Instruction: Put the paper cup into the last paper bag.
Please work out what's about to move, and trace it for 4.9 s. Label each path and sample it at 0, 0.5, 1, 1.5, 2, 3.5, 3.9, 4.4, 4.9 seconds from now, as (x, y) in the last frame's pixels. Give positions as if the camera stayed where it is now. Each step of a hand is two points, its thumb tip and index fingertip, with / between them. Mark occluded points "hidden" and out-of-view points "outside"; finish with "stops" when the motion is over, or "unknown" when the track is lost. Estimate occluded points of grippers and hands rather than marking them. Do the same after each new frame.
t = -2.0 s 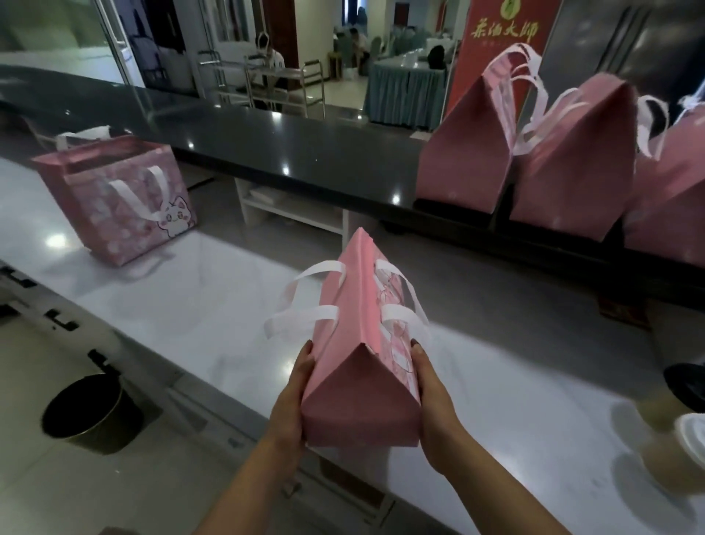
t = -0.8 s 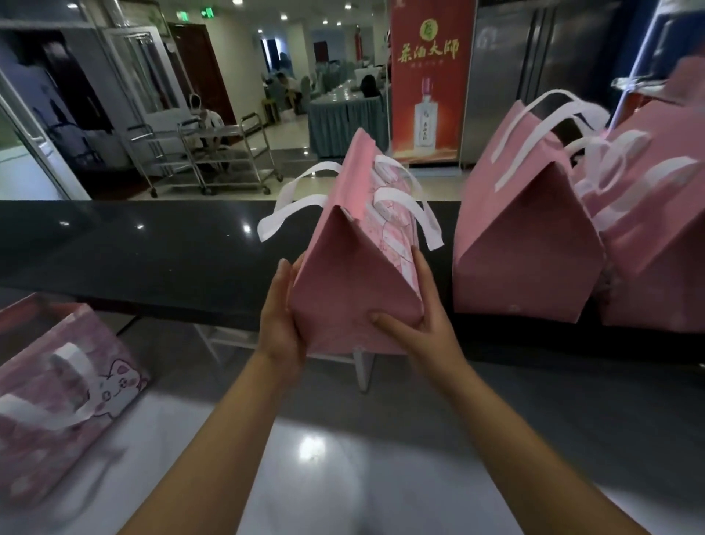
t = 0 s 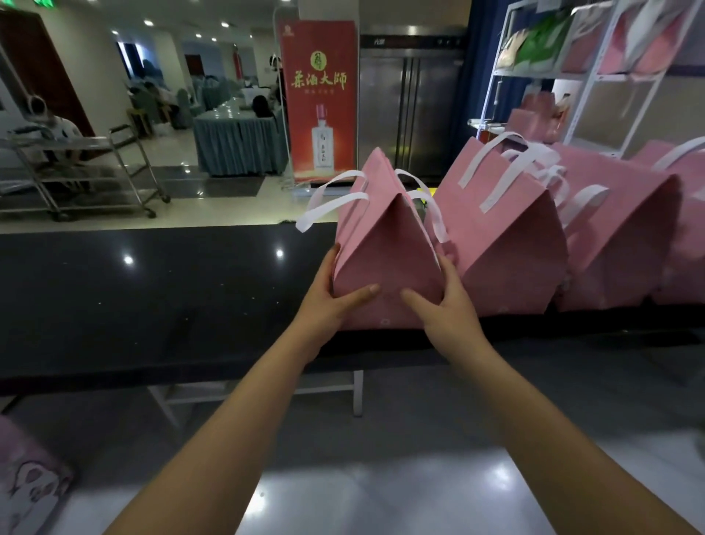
open pink paper bag with cat print: (28, 480) (28, 480) (28, 480) outside outside outside outside outside outside
left hand: (381, 291)/(346, 244) (176, 514)/(148, 372) outside outside outside outside outside outside outside
right hand: (399, 288)/(427, 247) (213, 458)/(228, 346) outside outside outside outside outside outside outside

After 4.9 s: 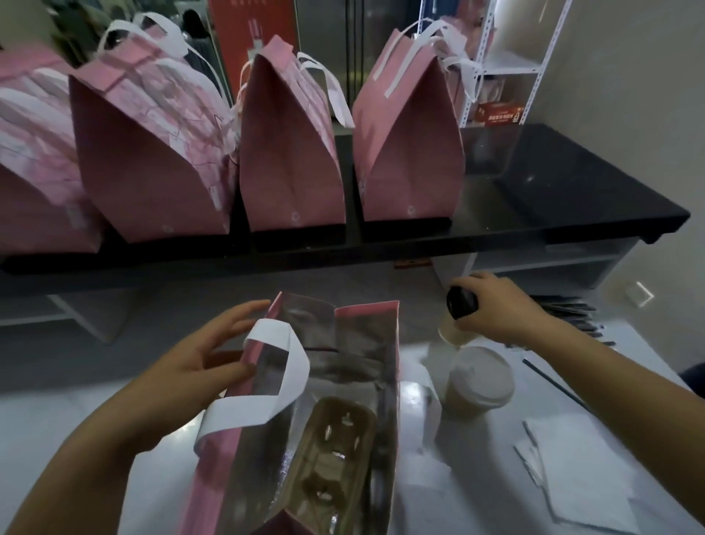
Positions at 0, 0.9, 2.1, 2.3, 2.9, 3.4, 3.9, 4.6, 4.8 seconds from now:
open pink paper bag with cat print: (314, 419) (271, 481) (275, 447) (279, 439) (272, 449) (278, 436) (288, 440) (227, 459) (222, 469)
paper cup with black lid: (460, 314) (258, 443) (307, 423) (313, 420) (307, 416) (306, 408) stops
paper cup with white lid: (479, 382) (479, 382) (479, 382) (479, 382) (479, 382) (479, 382) (468, 371) (219, 425) (260, 456)
left hand: (271, 360)/(269, 300) (226, 389)/(234, 327) (212, 413)/(211, 381) (205, 417)/(223, 373) (199, 402)/(221, 360) (209, 401)/(223, 341) (210, 413)/(211, 376) (136, 427)/(175, 392) (170, 432)/(199, 379)
right hand: (457, 323)/(448, 281) (230, 502)/(218, 383) (298, 449)/(288, 385) (306, 445)/(298, 391) (301, 429)/(287, 378) (348, 327)/(353, 299) (443, 388)/(464, 342) (219, 506)/(230, 360) (251, 497)/(257, 390)

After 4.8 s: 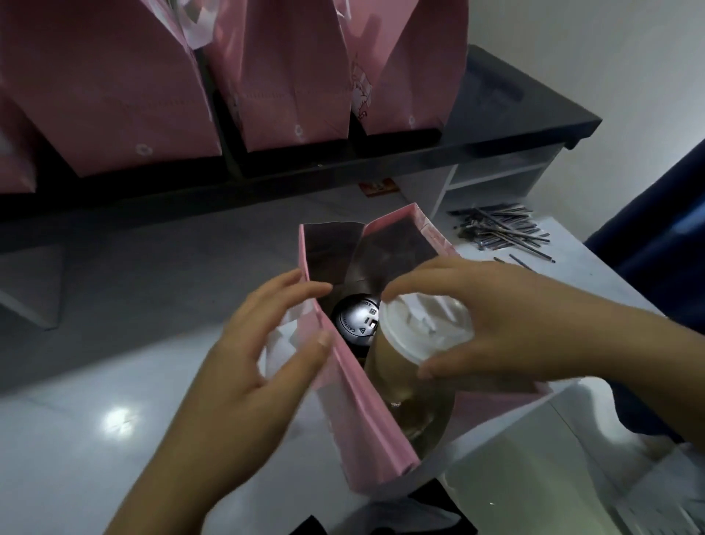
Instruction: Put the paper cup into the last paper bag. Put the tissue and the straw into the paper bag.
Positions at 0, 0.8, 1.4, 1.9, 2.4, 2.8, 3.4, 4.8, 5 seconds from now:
open pink paper bag with cat print: (391, 359) (394, 342) (393, 341) (330, 339) stops
paper cup with white lid: (416, 340) (398, 389) (394, 408) (398, 393) stops
white tissues: (549, 327) (549, 327) (549, 327) (549, 327) (549, 327) (549, 327) (556, 335) (606, 319) (614, 322)
left hand: (340, 333)/(336, 282) (365, 377)/(344, 282) (370, 375)/(348, 285) (417, 369)/(379, 262) outside/(658, 236) (653, 311)/(632, 233) (552, 335)/(530, 308) (535, 308)/(535, 288) (570, 324)/(563, 307)
right hand: (413, 379)/(375, 290) (415, 402)/(359, 364) (405, 421)/(355, 380) (435, 333)/(411, 278) (594, 274)/(592, 243) (557, 304)/(560, 273) (568, 340)/(558, 310) (626, 327)/(612, 336) (627, 327)/(620, 327)

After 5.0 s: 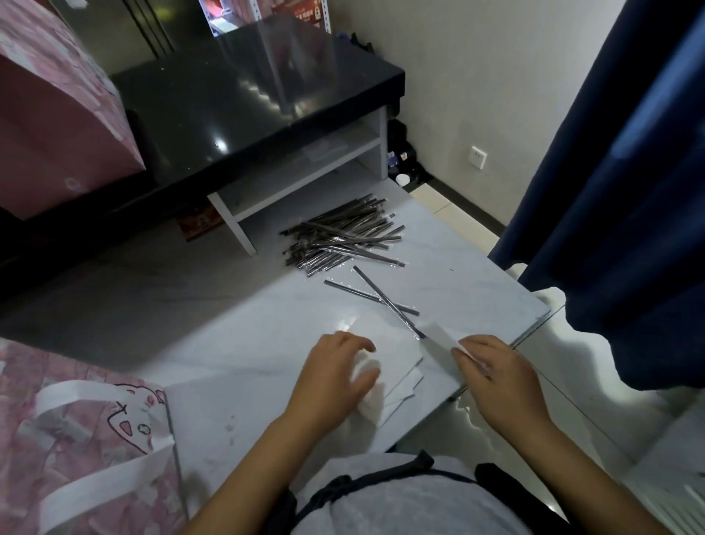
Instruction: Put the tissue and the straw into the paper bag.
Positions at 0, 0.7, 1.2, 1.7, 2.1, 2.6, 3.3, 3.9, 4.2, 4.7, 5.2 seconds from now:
white tissues: (443, 347) (417, 354) (380, 351) (383, 370) (387, 383) (314, 377) outside (90, 432) (270, 412) (276, 391) (275, 395)
pair of wrapped black straws: (380, 300) (380, 300) (380, 300) (380, 300) (380, 300) (380, 300) (380, 300) (380, 300) (380, 300) (374, 297) (363, 291)
left hand: (379, 367)/(375, 342) (358, 351)/(366, 349) (350, 319)/(348, 317) (355, 347)/(356, 348) (366, 352)/(366, 352) (288, 385)/(287, 365) outside (79, 492)/(80, 436) (258, 422)/(256, 388) (269, 404)/(262, 379) (267, 406)/(261, 379)
right hand: (458, 352)/(451, 353) (465, 327)/(455, 332) (404, 301)/(384, 314) (398, 334)/(386, 358) (398, 340)/(396, 373) (362, 353)/(339, 340) outside (94, 420)/(163, 365) (297, 377)/(282, 373) (367, 302)/(384, 290) (380, 294)/(377, 290)

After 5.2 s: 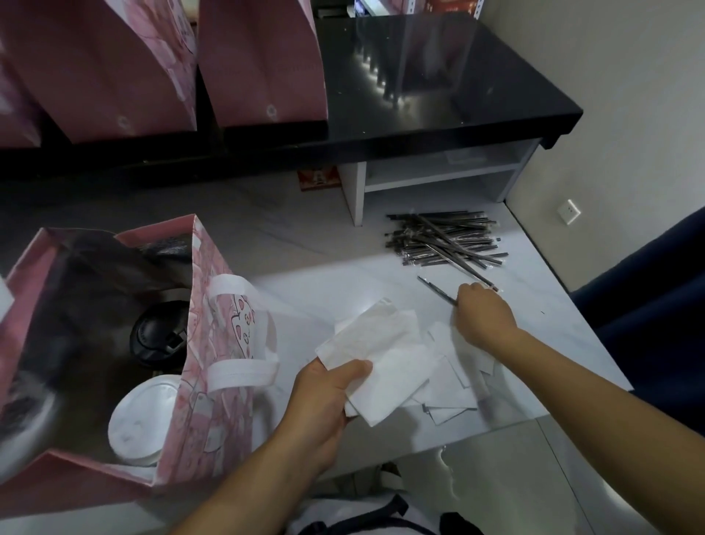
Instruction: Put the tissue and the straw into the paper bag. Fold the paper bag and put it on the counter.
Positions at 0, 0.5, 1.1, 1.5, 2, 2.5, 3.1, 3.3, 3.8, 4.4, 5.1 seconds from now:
open pink paper bag with cat print: (132, 364) (132, 364) (132, 364) (132, 364) (132, 364) (132, 364) (110, 379) (96, 380) (119, 361) (158, 368) (126, 388)
white tissues: (380, 359) (380, 381) (392, 375) (388, 367) (297, 291) (95, 273) (79, 388) (44, 388) hidden hidden hidden
pair of wrapped black straws: (452, 298) (414, 351) (385, 361) (375, 372) (239, 276) (58, 305) (62, 414) (31, 404) hidden hidden hidden
left hand: (372, 365)/(369, 340) (371, 381)/(378, 360) (356, 355)/(373, 353) (358, 353)/(367, 344) (298, 314)/(286, 293) outside outside outside outside outside outside/(29, 341)
right hand: (471, 308)/(467, 303) (413, 352)/(411, 352) (382, 362)/(379, 362) (376, 364)/(371, 326) (283, 353)/(276, 319) (112, 263)/(67, 276) (81, 356)/(39, 370) (69, 344)/(12, 350) (67, 262)/(120, 231) (163, 381)/(190, 349) (135, 269)/(156, 224)

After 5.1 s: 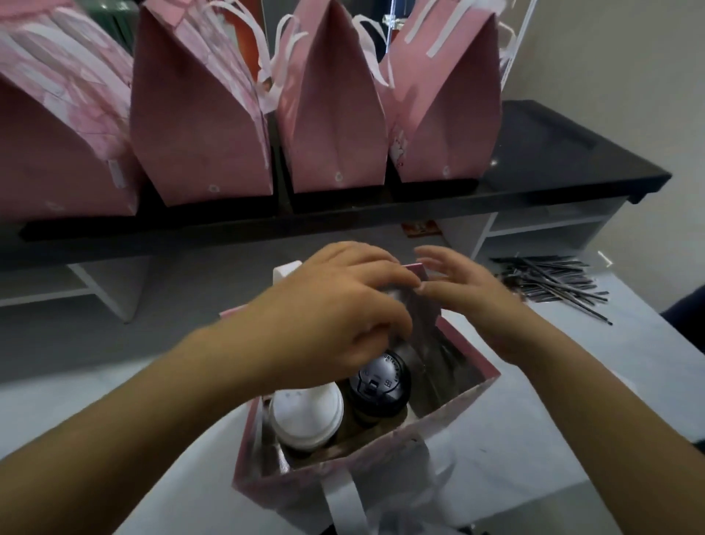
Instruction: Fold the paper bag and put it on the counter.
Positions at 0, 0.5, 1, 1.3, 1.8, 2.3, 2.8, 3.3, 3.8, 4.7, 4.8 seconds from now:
open pink paper bag with cat print: (358, 403) (361, 392) (361, 394) (360, 392) (356, 396) (366, 402) (362, 388) (359, 386) (355, 386) (323, 388) (327, 386)
left hand: (391, 328)/(406, 337) (355, 301)/(377, 275) (379, 302)/(377, 283) (414, 293)/(393, 284) (411, 281)/(402, 282) (405, 279)/(397, 266) (330, 293)/(341, 286) (343, 294)/(363, 251) (252, 293)/(266, 279) (270, 292)/(277, 294) (270, 290)/(277, 292)
right hand: (412, 289)/(411, 254) (425, 298)/(410, 298) (422, 309)/(412, 304) (420, 303)/(417, 306) (415, 308)/(411, 309) (376, 294)/(382, 291) (371, 300)/(386, 303) (380, 304)/(400, 306) (420, 295)/(398, 254) (420, 363)/(397, 316) (417, 370)/(394, 304)

